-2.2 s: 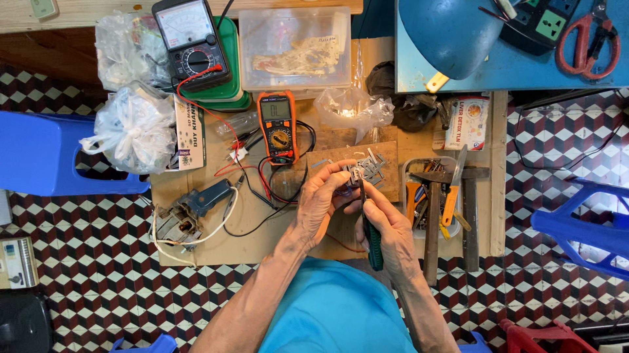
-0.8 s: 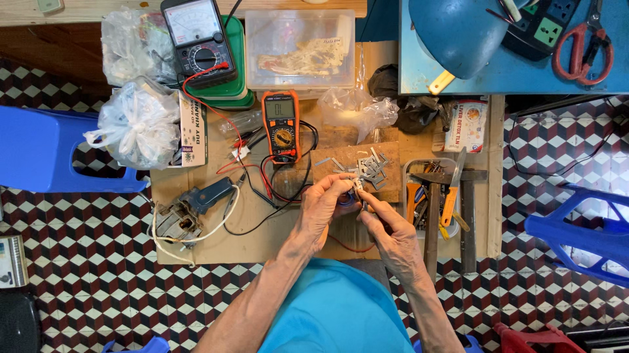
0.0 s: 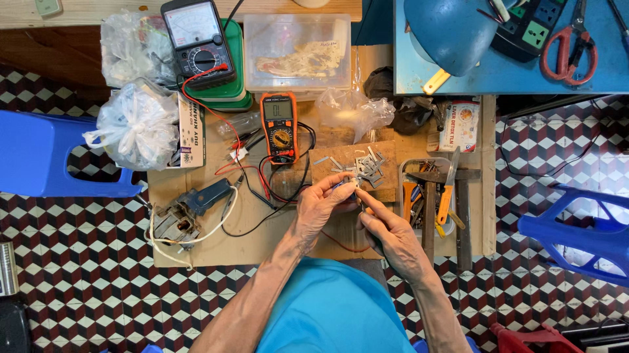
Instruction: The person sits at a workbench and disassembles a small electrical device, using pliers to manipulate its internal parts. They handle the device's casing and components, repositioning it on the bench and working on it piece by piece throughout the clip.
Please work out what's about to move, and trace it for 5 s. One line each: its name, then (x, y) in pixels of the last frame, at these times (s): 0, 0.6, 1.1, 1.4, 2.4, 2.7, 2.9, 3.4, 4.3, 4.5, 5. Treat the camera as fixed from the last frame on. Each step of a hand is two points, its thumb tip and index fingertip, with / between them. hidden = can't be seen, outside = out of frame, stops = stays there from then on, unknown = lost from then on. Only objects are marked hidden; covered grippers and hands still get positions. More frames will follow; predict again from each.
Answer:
small blue transformer: (346, 188) (347, 185) (330, 172) (342, 178) (348, 178) (352, 179) (351, 180) (344, 178) (336, 182) stops
green-handled pliers: (371, 230) (379, 241) (375, 197) (370, 232) (375, 231) (375, 231) (375, 229) (366, 227) (368, 231) stops
left hand: (347, 187)/(353, 176) (341, 175)/(348, 175) (318, 166)/(328, 154) (331, 170)/(342, 156) (334, 171)/(352, 160) (340, 177)/(351, 159) (346, 190)/(347, 161) (342, 192)/(346, 167) (346, 191)/(333, 156) stops
right hand: (367, 218)/(361, 192) (370, 215)/(362, 193) (371, 195)/(375, 170) (367, 204)/(360, 177) (380, 204)/(369, 177) (381, 204)/(371, 178) (379, 199)/(370, 174) (366, 192)/(357, 170) (366, 198)/(355, 177) stops

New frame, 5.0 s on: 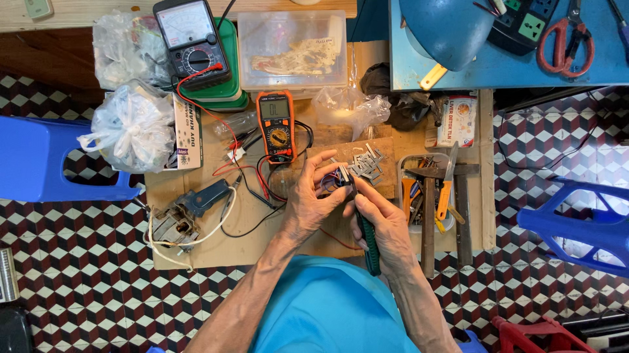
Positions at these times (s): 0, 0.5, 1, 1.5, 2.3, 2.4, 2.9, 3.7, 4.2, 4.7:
small blue transformer: (334, 180) (316, 177) (329, 176) (336, 179) (337, 179) (337, 179) (338, 178) (338, 178) (339, 183) (338, 191)
green-handled pliers: (367, 229) (376, 218) (369, 228) (359, 233) (360, 232) (360, 232) (362, 232) (360, 232) (362, 233) (367, 235)
left hand: (348, 190)/(334, 153) (326, 180)/(323, 161) (320, 174)/(328, 161) (331, 180)/(338, 166) (331, 177)/(337, 166) (330, 177)/(337, 166) (333, 177)/(340, 164) (334, 177)/(340, 164) (338, 180)/(341, 169) (334, 181)/(341, 173)
right hand: (362, 198)/(353, 176) (376, 184)/(363, 169) (364, 200)/(357, 177) (355, 203)/(345, 179) (356, 202)/(346, 178) (356, 202)/(345, 178) (358, 201)/(348, 178) (357, 203)/(350, 179) (355, 210)/(349, 185) (358, 212)/(350, 187)

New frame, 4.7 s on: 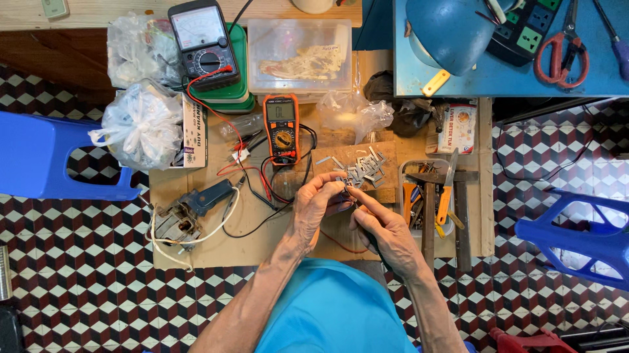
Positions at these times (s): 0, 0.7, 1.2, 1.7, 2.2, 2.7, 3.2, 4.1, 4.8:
small blue transformer: (341, 193) (341, 201) (307, 182) (295, 167) (333, 111) (323, 108) (289, 142) (318, 171) (326, 182)
green-handled pliers: (370, 235) (369, 233) (383, 220) (399, 215) (417, 208) (409, 221) stops
clear plastic bag: (355, 115) (355, 115) (355, 115) (355, 115) (364, 103) (358, 112) (341, 113) stops
left hand: (338, 183)/(344, 176) (335, 185)/(345, 192) (298, 171)/(308, 170) (296, 152)/(304, 160) (346, 119)/(348, 94) (335, 115)/(328, 99) (305, 144)/(295, 130) (331, 168)/(329, 163) (332, 187)/(329, 164)
right hand: (360, 213)/(353, 189) (362, 219)/(354, 195) (378, 198)/(373, 177) (397, 193)/(400, 179) (417, 206)/(427, 191) (369, 146)/(367, 143) (345, 148)/(343, 140) (385, 165)/(384, 159) (353, 173)/(365, 149)

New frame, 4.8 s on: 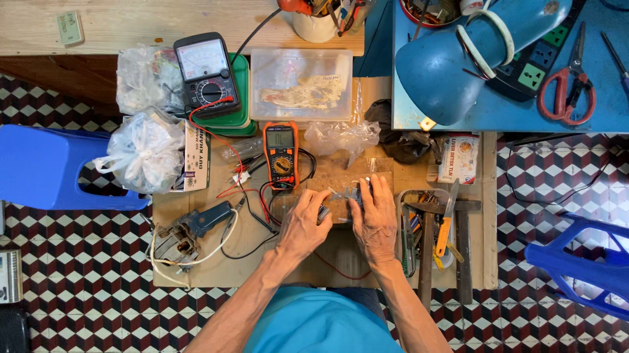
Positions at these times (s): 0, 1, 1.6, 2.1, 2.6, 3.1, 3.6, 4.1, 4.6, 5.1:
clear plastic bag: (342, 138) (342, 138) (342, 138) (342, 138) (355, 140) (344, 146) stops
bunch of thin metal laminations: (352, 196) (349, 198) (367, 193) (362, 195) (366, 197) (370, 202) (386, 202) (395, 201) (394, 204) (402, 207)
left hand: (329, 215)/(327, 191) (322, 209)/(317, 187) (329, 213)/(333, 192) (338, 208)/(335, 181) (351, 147)/(354, 120) (344, 203)/(358, 182) (367, 217)/(378, 200) (384, 228)/(394, 198) (373, 228)/(380, 197) (398, 213)/(407, 192)
right hand: (351, 202)/(363, 179) (357, 209)/(350, 191) (347, 229)/(354, 206) (348, 206)/(383, 179) (364, 209)/(393, 187) (414, 179)/(398, 168) (408, 182)/(386, 173) (411, 182)/(392, 173) (408, 181)/(393, 170) (411, 185)/(396, 175)

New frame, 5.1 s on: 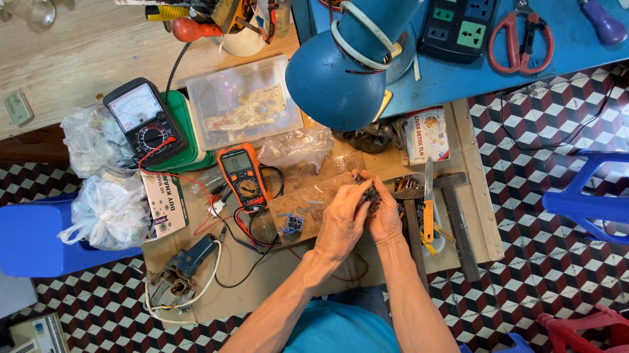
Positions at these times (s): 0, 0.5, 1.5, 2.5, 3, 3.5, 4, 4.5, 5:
clear plastic bag: (297, 149) (297, 149) (297, 149) (304, 147) (322, 166) (314, 165) (322, 170) (288, 148) (294, 154)
bunch of thin metal laminations: (370, 196) (366, 196) (369, 197) (386, 189) (396, 197) (342, 178) (332, 168) (322, 158) (312, 147)
left hand: (365, 204)/(367, 181) (350, 224)/(343, 206) (309, 207)/(304, 205) (308, 167)/(289, 136) (337, 210)/(342, 197) (349, 226)/(357, 215) (331, 222)/(336, 208) (255, 166)/(253, 151) (311, 226)/(299, 204)
right hand: (377, 170)/(360, 163) (379, 171)/(362, 165) (384, 171)/(366, 166) (401, 168)/(385, 164) (413, 176)/(394, 174) (337, 154)/(325, 156) (316, 141)/(305, 122) (314, 139)/(318, 110) (464, 236)/(463, 222)

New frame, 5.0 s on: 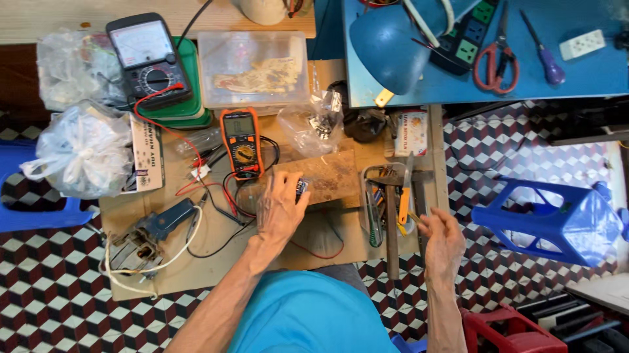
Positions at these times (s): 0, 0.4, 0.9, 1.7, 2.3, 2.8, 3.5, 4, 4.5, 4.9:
small blue transformer: (300, 188) (297, 176) (310, 172) (305, 173) (310, 178) (307, 177) (312, 175) (313, 176) (309, 177) (302, 177)
orange-handled knife: (405, 192) (405, 192) (402, 186) (338, 199) (336, 206) (335, 206) (338, 204) (339, 203) (336, 204) (333, 209)
left hand: (307, 196)/(299, 174) (295, 176)/(292, 161) (309, 179)/(304, 159) (318, 176)/(311, 157) (319, 184)/(313, 164) (318, 183)/(311, 164) (320, 184)/(313, 167) (324, 183)/(315, 167) (321, 182)/(313, 163) (306, 179)/(304, 163)
right hand: (435, 215)/(432, 207) (406, 201)/(409, 197) (395, 179)/(399, 170) (339, 187)/(327, 167) (335, 191)/(321, 174) (334, 191)/(320, 176) (338, 191)/(322, 174) (340, 189)/(325, 174) (336, 191)/(322, 174) (333, 194)/(319, 179)

